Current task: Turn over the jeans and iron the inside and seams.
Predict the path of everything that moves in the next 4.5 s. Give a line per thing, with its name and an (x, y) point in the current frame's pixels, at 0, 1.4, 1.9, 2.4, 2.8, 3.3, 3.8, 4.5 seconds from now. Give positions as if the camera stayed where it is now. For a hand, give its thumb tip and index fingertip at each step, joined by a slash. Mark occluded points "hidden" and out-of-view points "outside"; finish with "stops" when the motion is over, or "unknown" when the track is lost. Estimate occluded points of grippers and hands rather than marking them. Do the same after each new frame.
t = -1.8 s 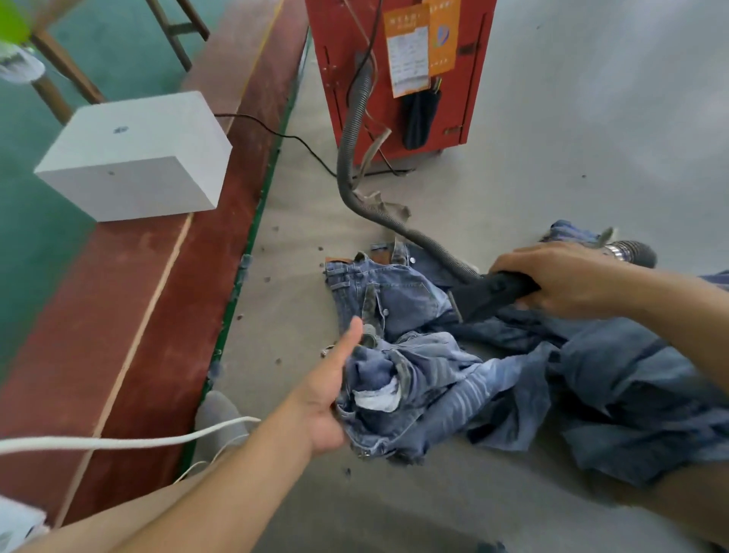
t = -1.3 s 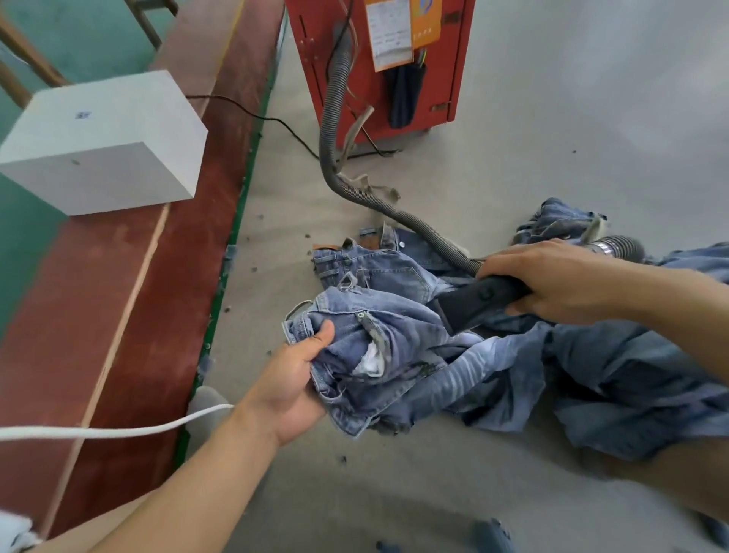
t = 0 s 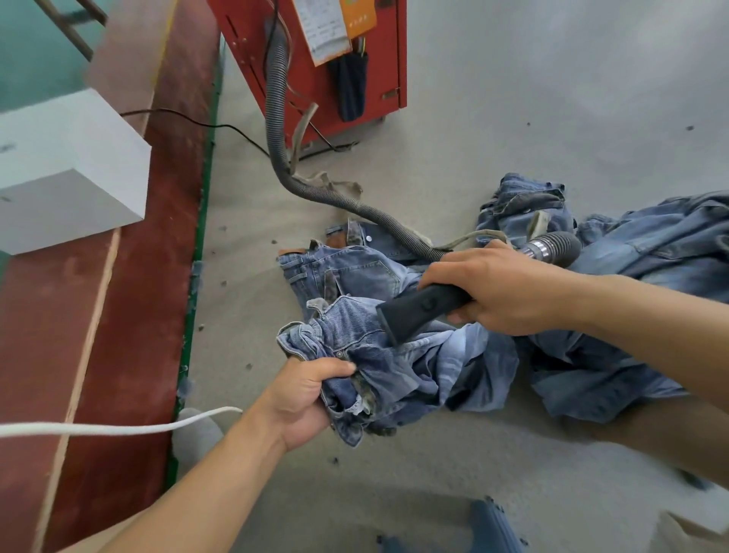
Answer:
black handheld nozzle with gray hose: (427, 306) (320, 290) (352, 257) (360, 287) (371, 271) (388, 266) (381, 268) (408, 215)
blue jeans with camouflage pocket flaps: (387, 365) (368, 384) (363, 365) (360, 352) (364, 353) (377, 364) (385, 352) (364, 343)
left hand: (361, 373)/(379, 345) (259, 289)/(361, 302) (245, 275)/(357, 264) (219, 251)/(335, 239) (235, 248)/(350, 240) (370, 334)/(388, 301) (363, 331)/(369, 338) (317, 303)/(345, 299)
right hand: (444, 313)/(423, 295) (329, 316)/(346, 284) (347, 272)/(375, 265) (360, 307)/(392, 295) (370, 290)/(404, 284) (387, 274)/(417, 272) (377, 278)/(406, 278) (403, 226)/(432, 229)

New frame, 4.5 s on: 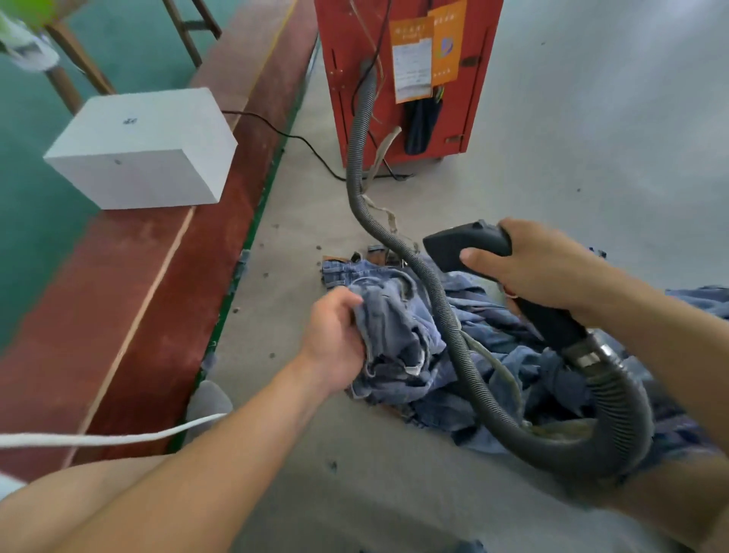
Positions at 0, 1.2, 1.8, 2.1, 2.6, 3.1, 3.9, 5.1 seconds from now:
black handheld nozzle with gray hose: (469, 244) (437, 300) (447, 277) (439, 305) (451, 322) (447, 309) (458, 342) (455, 281)
blue jeans with camouflage pocket flaps: (404, 348) (414, 380) (426, 375) (416, 393) (405, 391) (407, 386) (395, 378) (425, 369)
left hand: (373, 302)/(394, 306) (408, 348)/(424, 311) (414, 388)/(442, 347) (412, 377)/(431, 332) (400, 318)/(425, 342) (406, 345)/(420, 351) (380, 317)/(402, 319) (411, 367)/(444, 327)
right hand: (463, 252)/(487, 260) (432, 309)/(454, 309) (442, 282)/(461, 289) (434, 310)/(456, 316) (447, 324)/(465, 328) (441, 312)/(460, 324) (456, 354)/(485, 352) (451, 286)/(468, 295)

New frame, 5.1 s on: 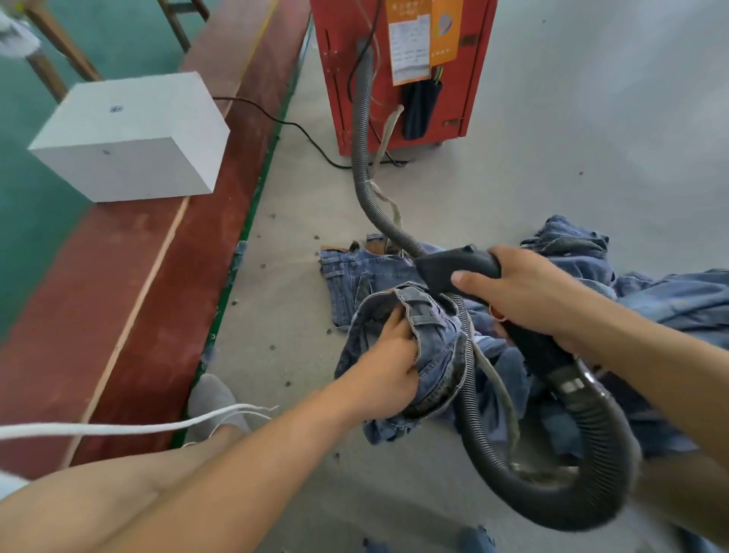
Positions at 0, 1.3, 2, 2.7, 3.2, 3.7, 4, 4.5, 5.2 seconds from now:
black handheld nozzle with gray hose: (458, 269) (478, 285) (475, 324) (481, 283) (475, 314) (468, 315) (461, 341) (444, 322) (435, 352)
blue jeans with camouflage pocket flaps: (427, 359) (426, 382) (420, 373) (434, 384) (390, 372) (399, 360) (420, 371) (422, 375) (429, 397)
left hand: (413, 357)/(446, 317) (412, 376)/(434, 342) (398, 376)/(425, 338) (420, 407)/(445, 385) (341, 319)/(311, 327) (353, 324)/(354, 322) (388, 304)/(394, 302) (389, 320)/(398, 319) (386, 320)/(424, 336)
right hand: (454, 275)/(472, 283) (474, 289)/(492, 293) (482, 337)/(494, 330) (478, 289)/(499, 292) (471, 324)/(498, 321) (464, 328)/(488, 323) (458, 352)/(483, 345) (441, 332)/(460, 332) (435, 364)/(459, 355)

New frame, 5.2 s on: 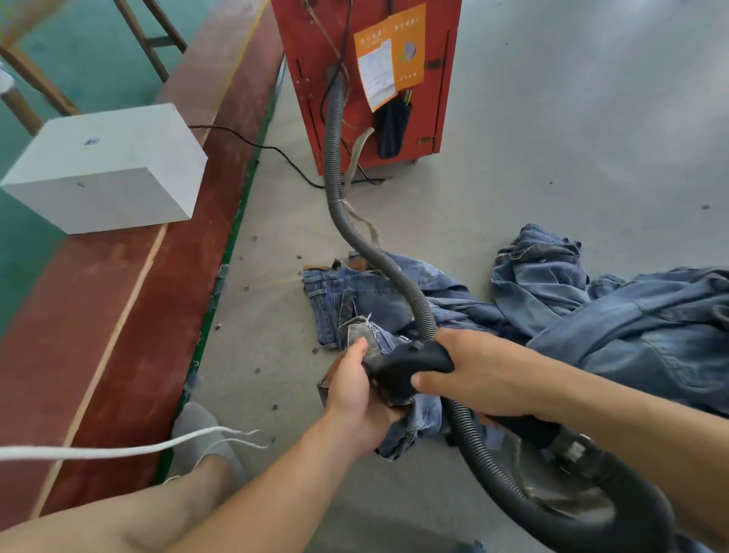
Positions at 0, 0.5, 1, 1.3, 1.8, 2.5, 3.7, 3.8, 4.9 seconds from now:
black handheld nozzle with gray hose: (410, 365) (423, 340) (434, 316) (426, 332) (432, 319) (424, 330) (419, 331) (420, 325) (400, 404)
blue jeans with camouflage pocket flaps: (410, 410) (415, 398) (416, 398) (412, 407) (405, 404) (407, 404) (400, 399) (404, 400) (385, 361)
left hand: (364, 336)/(403, 350) (392, 360)/(401, 344) (407, 402)/(426, 367) (396, 411)/(421, 379) (390, 406)/(417, 381) (387, 397)/(410, 372) (378, 340)/(394, 337) (382, 341)/(401, 337) (343, 327)/(352, 317)
right hand: (410, 377)/(435, 366) (421, 348)/(443, 345) (432, 322)/(452, 321) (426, 339)/(444, 341) (434, 325)/(450, 337) (425, 336)/(444, 342) (419, 341)/(441, 331) (420, 334)/(445, 327) (403, 418)/(423, 402)

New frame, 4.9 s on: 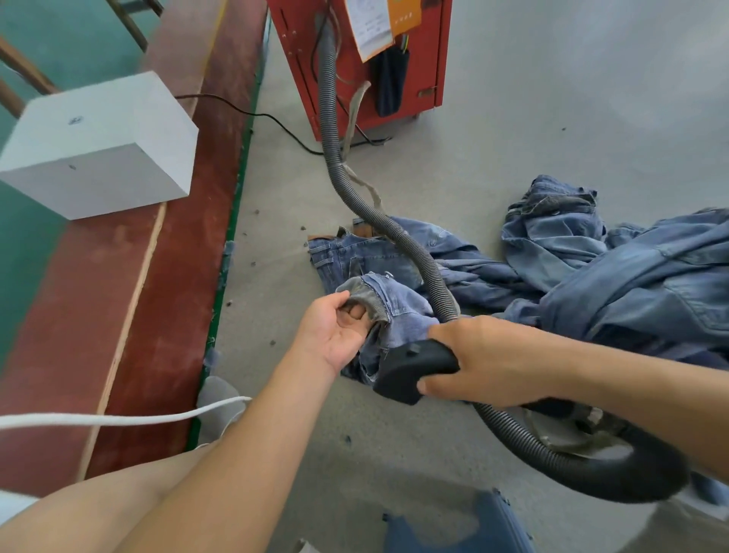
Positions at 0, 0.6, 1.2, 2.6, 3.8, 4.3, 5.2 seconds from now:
black handheld nozzle with gray hose: (415, 365) (433, 300) (441, 287) (459, 285) (455, 325) (462, 304) (458, 293)
blue jeans with camouflage pocket flaps: (396, 325) (401, 345) (422, 369) (421, 384) (417, 376) (435, 363) (431, 365)
left hand: (352, 294)/(361, 283) (361, 299)/(367, 289) (406, 364)/(419, 337) (376, 332)/(421, 391) (370, 328)/(378, 325) (396, 320)/(404, 312) (399, 320)/(410, 313)
right hand: (418, 378)/(438, 363) (430, 312)/(453, 308) (438, 294)/(453, 299) (456, 294)/(476, 294) (455, 336)/(476, 327) (458, 308)/(478, 315) (456, 299)/(477, 306)

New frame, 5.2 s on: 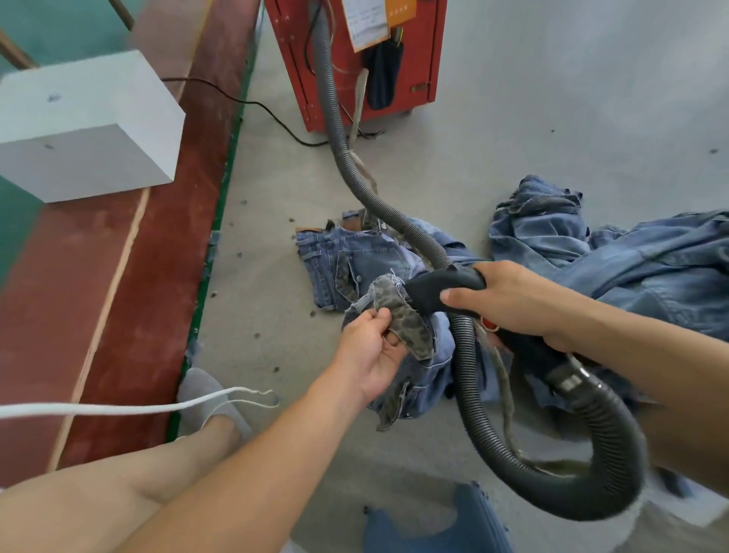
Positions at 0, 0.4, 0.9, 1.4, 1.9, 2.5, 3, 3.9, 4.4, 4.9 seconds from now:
black handheld nozzle with gray hose: (444, 287) (440, 285) (439, 293) (444, 291) (448, 310) (430, 297) (432, 295) (435, 294) (446, 239) (441, 255)
blue jeans with camouflage pocket flaps: (416, 359) (417, 361) (417, 359) (415, 364) (412, 371) (414, 374) (410, 374) (407, 370) (408, 382) (411, 381)
left hand: (385, 314)/(396, 307) (392, 312)/(408, 307) (390, 311)/(402, 304) (406, 337)/(410, 308) (418, 364)/(427, 331) (416, 381)/(433, 359) (407, 382)/(429, 369) (393, 365)/(403, 330) (369, 412)/(391, 400) (374, 395)/(358, 389)
right hand: (442, 293)/(463, 301) (437, 290)/(456, 297) (438, 302)/(460, 303) (447, 297)/(473, 302) (447, 317)/(476, 316) (433, 304)/(456, 307) (432, 302)/(451, 305) (433, 296)/(455, 303) (448, 253)/(464, 248) (445, 276)/(446, 249)

